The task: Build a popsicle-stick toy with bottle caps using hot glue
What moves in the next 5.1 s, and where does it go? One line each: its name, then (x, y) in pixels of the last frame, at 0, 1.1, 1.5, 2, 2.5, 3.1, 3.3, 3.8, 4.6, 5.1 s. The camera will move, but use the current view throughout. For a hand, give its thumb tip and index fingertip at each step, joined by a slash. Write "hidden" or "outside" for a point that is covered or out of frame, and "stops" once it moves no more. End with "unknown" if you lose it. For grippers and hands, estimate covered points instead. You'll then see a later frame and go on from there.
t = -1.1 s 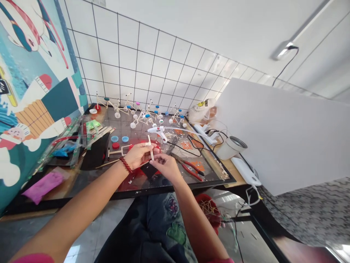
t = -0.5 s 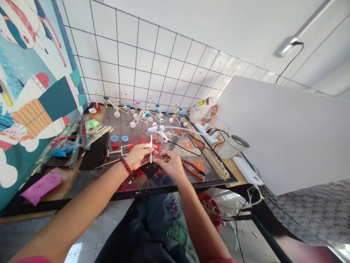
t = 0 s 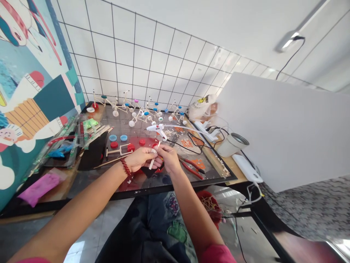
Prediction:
small bunch of wooden sticks: (155, 156) (136, 137) (130, 136) (144, 144) (151, 153) (151, 155) (151, 155) (152, 153) (150, 158) (150, 157)
red-handled cutting pliers: (189, 166) (183, 160) (182, 160) (186, 156) (171, 154) (169, 158) (169, 159) (169, 157) (166, 159) (166, 161)
left hand: (161, 155)/(159, 158) (138, 137)/(141, 134) (132, 134)/(135, 131) (147, 144)/(150, 143) (156, 153)/(159, 153) (158, 155)/(159, 155) stops
right hand: (156, 148)/(155, 151) (187, 169)/(191, 168) (183, 166)/(185, 158) (184, 164)/(187, 170) (170, 166)/(169, 164) (170, 169)/(168, 168) (169, 167)/(169, 169) (169, 168)/(167, 162) (166, 170)/(162, 157) (166, 170)/(161, 160)

